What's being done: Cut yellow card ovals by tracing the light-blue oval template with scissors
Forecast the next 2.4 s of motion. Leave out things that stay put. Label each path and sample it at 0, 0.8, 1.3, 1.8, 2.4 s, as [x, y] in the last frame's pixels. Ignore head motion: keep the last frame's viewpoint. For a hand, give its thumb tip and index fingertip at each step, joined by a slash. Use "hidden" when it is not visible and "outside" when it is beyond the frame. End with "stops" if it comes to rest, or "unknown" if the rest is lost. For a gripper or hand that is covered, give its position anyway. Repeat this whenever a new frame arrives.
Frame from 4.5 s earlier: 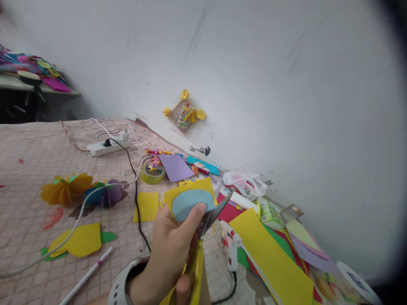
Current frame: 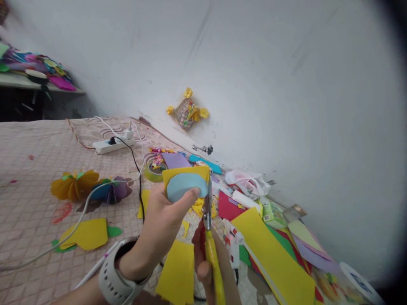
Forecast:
yellow card with light-blue oval template: [187, 186] [187, 184] [217, 219] [224, 227] [172, 170]
scissors with yellow and red handles: [208, 223] [210, 221] [283, 230] [283, 226] [202, 227]
left hand: [200, 187]/[199, 189] [200, 186]/[199, 185] [227, 229]/[225, 231] [235, 243]/[231, 242] [186, 173]/[185, 178]
right hand: [198, 269]/[192, 248] [206, 273]/[193, 245] [239, 233]/[244, 229] [236, 233]/[243, 228] [193, 279]/[178, 244]

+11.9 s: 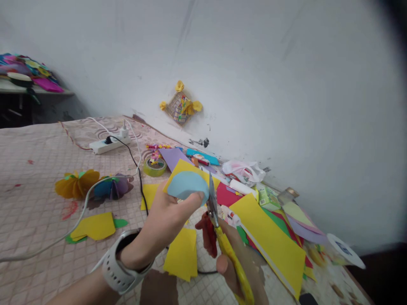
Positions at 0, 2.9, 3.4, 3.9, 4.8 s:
yellow card with light-blue oval template: [189, 184] hidden hidden [176, 167] [190, 185]
right hand: [217, 269]/[200, 234] [191, 272]/[202, 241] [198, 281]/[201, 241] [226, 274]/[201, 237] unknown

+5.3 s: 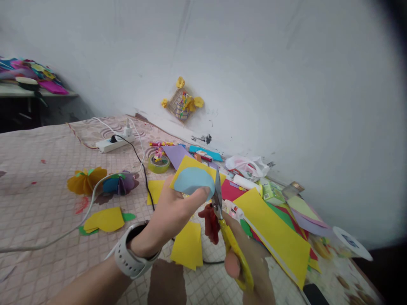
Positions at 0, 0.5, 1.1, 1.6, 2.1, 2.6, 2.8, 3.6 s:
yellow card with light-blue oval template: [195, 180] [195, 180] [194, 179] [194, 180] [194, 179] [183, 169] [194, 176] [217, 204]
scissors with yellow and red handles: hidden [219, 211] [220, 212] [220, 212] [221, 211] [222, 219] [260, 204] [263, 199]
left hand: [210, 187]/[207, 188] [208, 185]/[207, 189] [208, 184]/[206, 189] [207, 184]/[205, 191] [208, 184]/[205, 190] [196, 175]/[195, 180] [206, 184]/[204, 187] [225, 211]/[223, 218]

